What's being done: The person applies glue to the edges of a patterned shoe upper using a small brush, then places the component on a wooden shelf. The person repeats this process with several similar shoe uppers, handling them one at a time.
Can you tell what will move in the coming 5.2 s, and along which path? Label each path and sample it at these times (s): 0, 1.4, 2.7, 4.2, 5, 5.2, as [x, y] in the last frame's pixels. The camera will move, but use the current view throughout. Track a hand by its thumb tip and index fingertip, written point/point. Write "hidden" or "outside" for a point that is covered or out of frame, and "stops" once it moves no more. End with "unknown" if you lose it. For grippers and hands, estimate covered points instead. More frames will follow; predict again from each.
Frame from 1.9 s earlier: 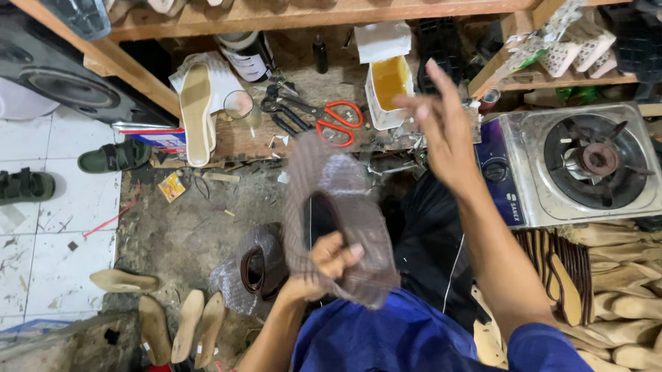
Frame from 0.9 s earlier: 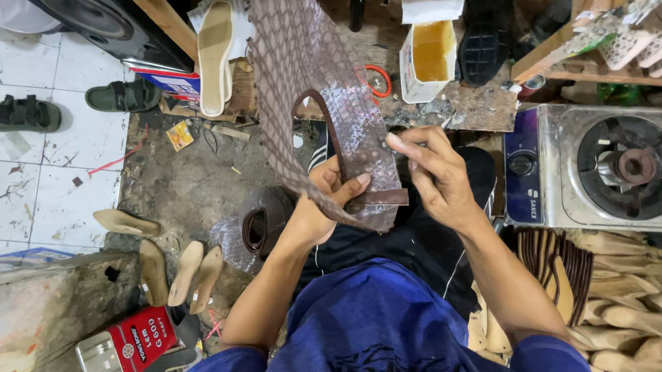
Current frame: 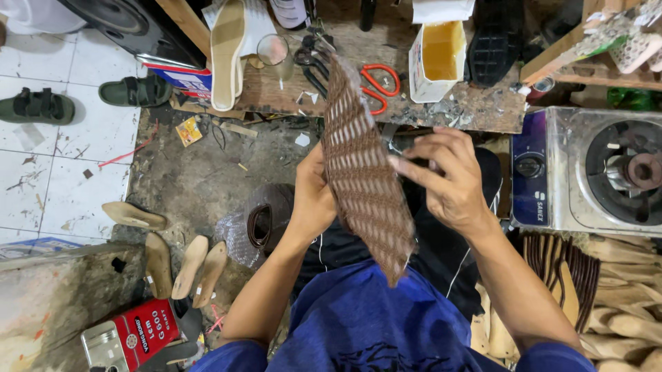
brown patterned mesh shoe upper: [364, 170] [335, 232] [347, 227] [333, 208] [320, 206] [318, 206]
left hand: [361, 164]/[356, 144] [335, 169]/[321, 135] [330, 134]/[325, 110] [355, 172]/[360, 155] [344, 192]/[347, 177] [339, 190]/[344, 175]
right hand: [426, 168]/[393, 157] [452, 92]/[432, 56] [408, 190]/[384, 178] [409, 173]/[382, 158] [460, 95]/[437, 62] [460, 102]/[447, 95]

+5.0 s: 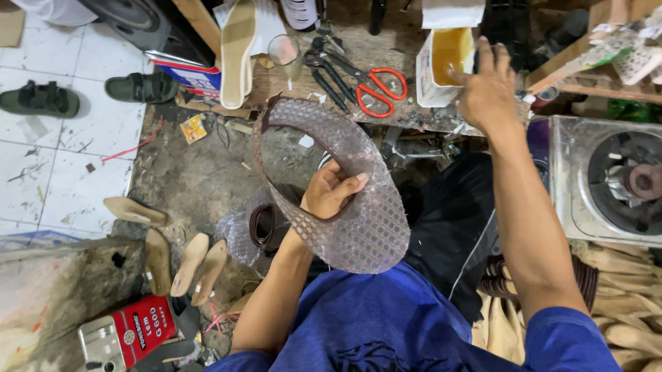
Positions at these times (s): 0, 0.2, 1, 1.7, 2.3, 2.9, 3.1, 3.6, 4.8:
brown patterned mesh shoe upper: [339, 191] [338, 190] [348, 191] [335, 200] [327, 202] [333, 210] [334, 208] [326, 209] [315, 221]
left hand: [362, 178]/[365, 166] [358, 176]/[363, 163] [368, 171]/[376, 154] [375, 193]/[382, 181] [355, 189]/[362, 194] [365, 195]/[368, 208] [367, 189]/[370, 204] [356, 191]/[366, 192] [345, 194]/[355, 183]
right hand: [472, 92]/[451, 61] [472, 99]/[460, 92] [422, 173]/[402, 160] [437, 122]/[436, 89] [447, 122]/[434, 117] [495, 156]/[419, 168] [480, 167]/[412, 160] [468, 169]/[411, 154] [474, 109]/[460, 94]

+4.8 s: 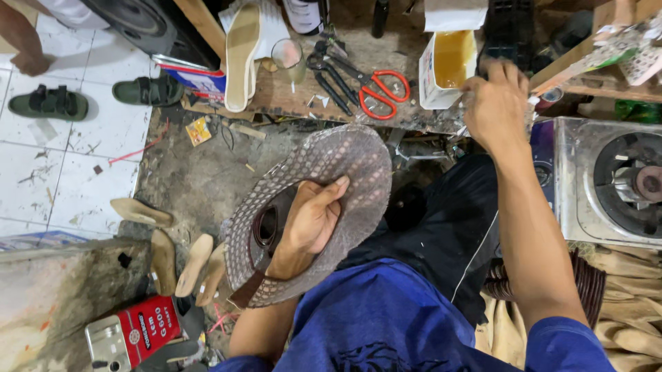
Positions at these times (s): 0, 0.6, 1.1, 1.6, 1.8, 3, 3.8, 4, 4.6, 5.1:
brown patterned mesh shoe upper: [310, 210] [317, 202] [311, 202] [311, 198] [309, 194] [322, 185] [327, 176] [334, 158] stops
left hand: [341, 182]/[351, 172] [352, 172]/[361, 149] [339, 163]/[350, 153] [355, 191]/[363, 187] [357, 183]/[365, 179] [362, 160]/[354, 157] [365, 180]/[360, 173] [375, 167]/[365, 163] [358, 162]/[349, 164] [349, 157]/[343, 157]
right hand: [473, 97]/[458, 83] [427, 160]/[407, 148] [417, 171]/[393, 167] [469, 98]/[454, 70] [472, 110]/[458, 97] [409, 187]/[385, 183] [449, 148]/[425, 134] [413, 186]/[396, 159] [408, 199]/[386, 195] [398, 213]/[377, 207]

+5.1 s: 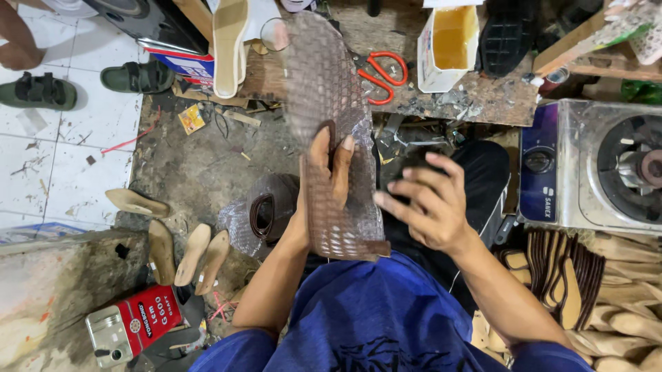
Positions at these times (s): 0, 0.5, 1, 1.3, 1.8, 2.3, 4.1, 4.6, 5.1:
brown patterned mesh shoe upper: [333, 145] [335, 135] [324, 148] [334, 143] [318, 140] [312, 159] hidden hidden hidden
left hand: [349, 139]/[342, 138] [357, 156]/[348, 118] [354, 168]/[352, 142] [356, 155]/[349, 130] [335, 150]/[322, 126] [333, 150]/[302, 131] unknown
right hand: [402, 197]/[379, 191] [474, 98]/[460, 65] [449, 133]/[426, 119] [409, 174]/[382, 161] [403, 199]/[372, 200] [370, 239]/[435, 147] [458, 164]/[496, 133] [452, 168]/[482, 138] [447, 180]/[478, 148]

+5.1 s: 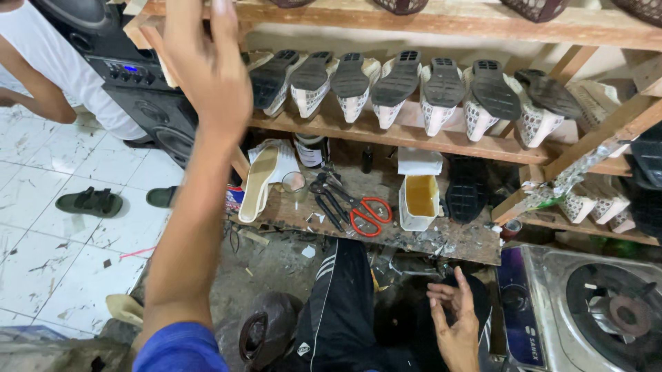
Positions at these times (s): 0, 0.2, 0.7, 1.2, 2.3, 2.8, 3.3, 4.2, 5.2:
brown patterned mesh shoe upper: hidden hidden [256, 318] [261, 296] [358, 308] [354, 347] [306, 340] [281, 251] [300, 326]
left hand: outside [274, 229]/[279, 217] [280, 314]/[264, 299] [258, 292]/[257, 288] [297, 337]/[322, 303] [285, 309]/[330, 319] [313, 338]/[314, 336] [306, 296]/[318, 295] [303, 283]/[306, 286]
right hand: [434, 301]/[460, 268] [433, 298]/[458, 264] [403, 281]/[429, 256] [400, 279]/[422, 251] [393, 310]/[460, 290] [397, 319]/[446, 266] [400, 237]/[392, 205] [366, 301]/[338, 276] [351, 317]/[325, 303]

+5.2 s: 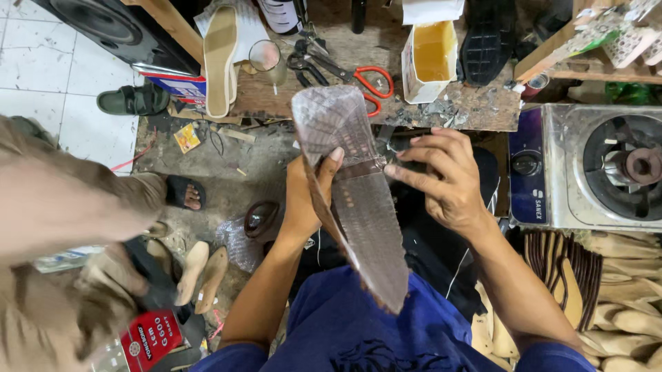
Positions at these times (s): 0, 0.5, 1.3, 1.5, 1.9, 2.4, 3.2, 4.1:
brown patterned mesh shoe upper: [354, 196] [339, 240] [330, 221] [351, 213] [355, 227] [353, 230] [338, 199] [328, 198]
left hand: [346, 152]/[347, 155] [331, 153]/[340, 137] [325, 132]/[336, 113] [346, 138]/[349, 115] [353, 153]/[345, 122] [344, 156]/[334, 128] [360, 169]/[367, 160] [357, 178]/[359, 163]
right hand: [417, 178]/[389, 166] [418, 170]/[382, 164] [450, 99]/[428, 93] [408, 144]/[386, 120] [408, 170]/[382, 150] [403, 168]/[375, 152] [403, 161]/[387, 127] [451, 95]/[430, 59]

